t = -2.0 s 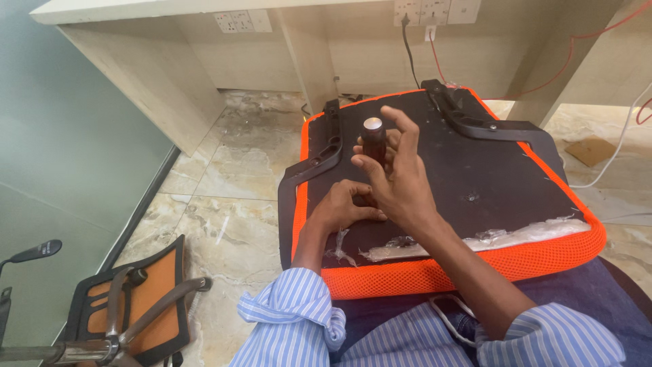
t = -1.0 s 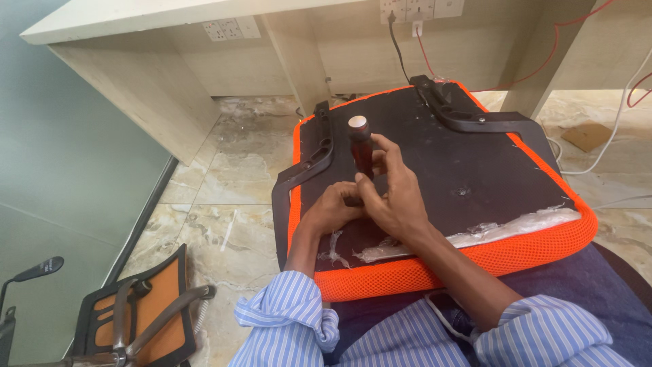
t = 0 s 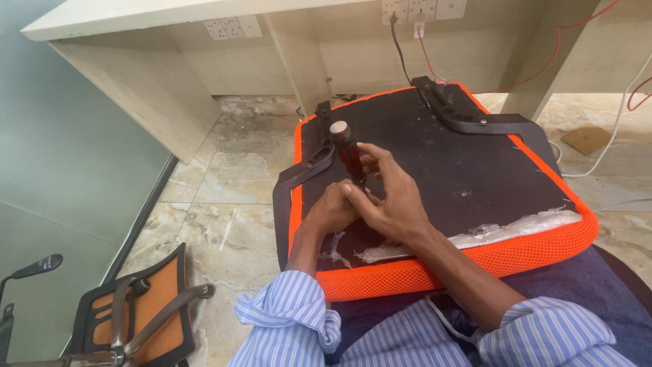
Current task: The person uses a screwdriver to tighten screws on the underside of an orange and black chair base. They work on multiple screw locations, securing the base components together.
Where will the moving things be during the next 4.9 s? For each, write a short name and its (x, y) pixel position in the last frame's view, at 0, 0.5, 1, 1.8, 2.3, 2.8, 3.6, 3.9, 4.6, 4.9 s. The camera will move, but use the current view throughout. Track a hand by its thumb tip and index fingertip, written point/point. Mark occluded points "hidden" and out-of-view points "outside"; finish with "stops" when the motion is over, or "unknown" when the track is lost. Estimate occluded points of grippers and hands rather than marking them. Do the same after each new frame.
dark red-handled screwdriver: (354, 166) (380, 159) (372, 155) (369, 156) (369, 158) (367, 166) (365, 160) (366, 163) (382, 174) (379, 171)
right hand: (349, 189)/(365, 146) (365, 173)/(376, 137) (365, 175)/(382, 132) (364, 175)/(379, 137) (361, 179)/(378, 141) (354, 182)/(366, 156) (356, 179)/(372, 144) (356, 179)/(377, 143) (357, 184)/(375, 148) (357, 179)/(373, 157)

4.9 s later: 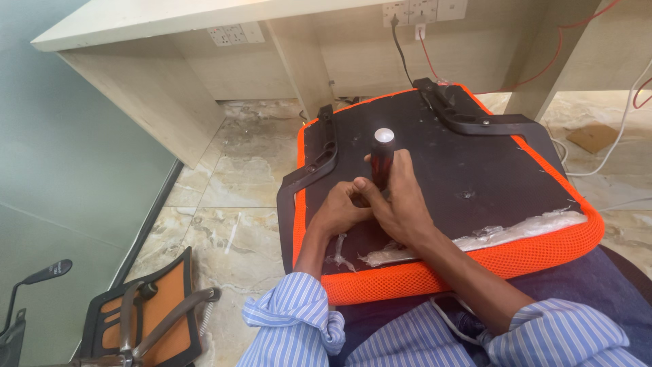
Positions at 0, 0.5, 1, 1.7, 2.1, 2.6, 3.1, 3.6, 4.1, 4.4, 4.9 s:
dark red-handled screwdriver: (380, 172) (359, 167) (370, 160) (369, 167) (370, 164) (382, 168) (366, 164) (381, 173) (370, 166) stops
left hand: (380, 208)/(380, 201) (377, 212)/(384, 205) (378, 215)/(385, 208) (377, 218)/(376, 205) (379, 216)/(378, 202) (374, 214)/(365, 211) (376, 207)/(380, 204) stops
right hand: (358, 181)/(374, 159) (361, 185)/(370, 146) (369, 179)/(373, 146) (357, 187)/(374, 152) (354, 187)/(376, 147) (357, 183)/(374, 156) (361, 179)/(366, 149) (352, 187)/(374, 144) (357, 182)/(372, 147) (357, 183)/(370, 157) (367, 178)/(374, 143)

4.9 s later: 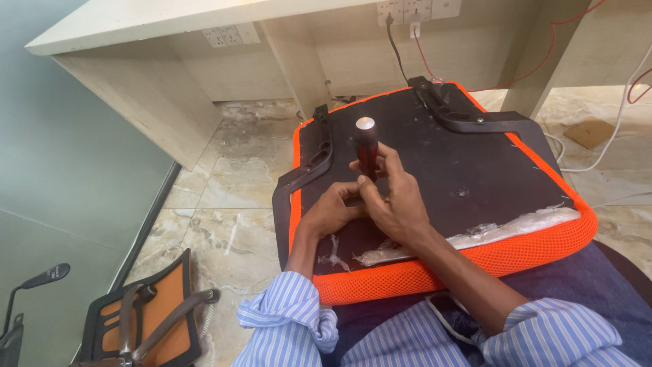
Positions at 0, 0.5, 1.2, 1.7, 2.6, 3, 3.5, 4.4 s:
right hand: (362, 179)/(368, 143) (346, 186)/(362, 164) (352, 183)/(380, 140) (358, 176)/(365, 139) (347, 184)/(360, 146) (352, 183)/(364, 141) (353, 178)/(367, 140) (357, 179)/(367, 151)

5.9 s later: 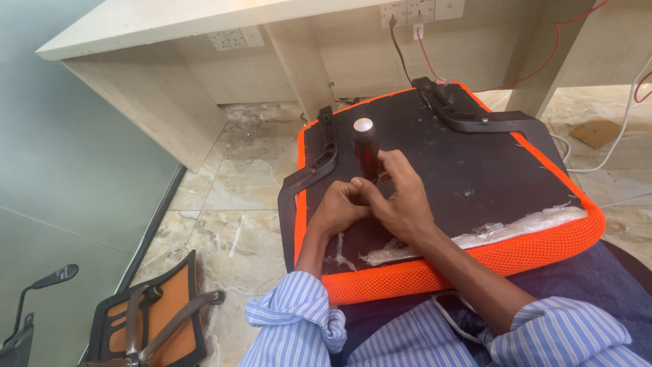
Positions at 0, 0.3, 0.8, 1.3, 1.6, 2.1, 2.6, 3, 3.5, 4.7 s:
right hand: (357, 181)/(365, 155) (373, 170)/(374, 138) (370, 172)/(372, 142) (364, 177)/(379, 143) (365, 173)/(374, 147) (364, 172)/(374, 138) (358, 182)/(370, 143) (365, 177)/(370, 143) (357, 182)/(368, 150) (355, 186)/(367, 153)

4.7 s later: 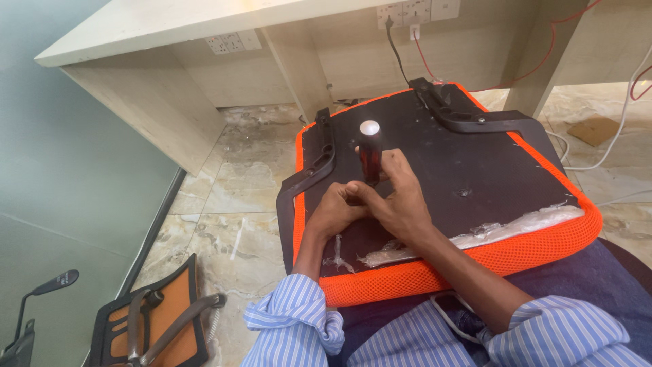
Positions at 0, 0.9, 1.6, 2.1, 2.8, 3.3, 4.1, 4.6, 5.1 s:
dark red-handled screwdriver: (371, 168) (374, 163) (370, 151) (377, 162) (360, 162) (362, 157) (361, 158) (371, 163) (369, 155)
right hand: (351, 187)/(362, 154) (352, 182)/(368, 156) (363, 168)/(376, 132) (358, 181)/(381, 139) (356, 180)/(363, 149) (366, 177)/(374, 139) (361, 176)/(371, 141) (356, 182)/(373, 143) (370, 169)/(371, 141)

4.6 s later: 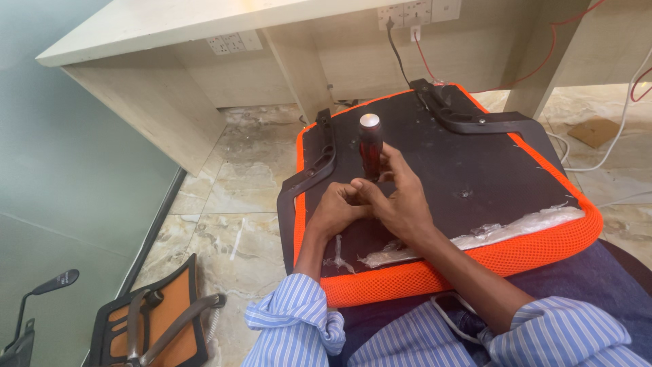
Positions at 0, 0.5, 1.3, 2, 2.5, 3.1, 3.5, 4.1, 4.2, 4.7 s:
dark red-handled screwdriver: (371, 163) (370, 156) (352, 160) (369, 161) (370, 164) (369, 162) (368, 155) (377, 175) (377, 174) (378, 161)
right hand: (356, 182)/(373, 143) (370, 169)/(371, 141) (367, 172)/(370, 144) (354, 180)/(382, 158) (355, 184)/(368, 158) (355, 181)/(368, 148) (370, 170)/(374, 142) (349, 190)/(359, 147) (349, 192)/(364, 144) (358, 175)/(377, 151)

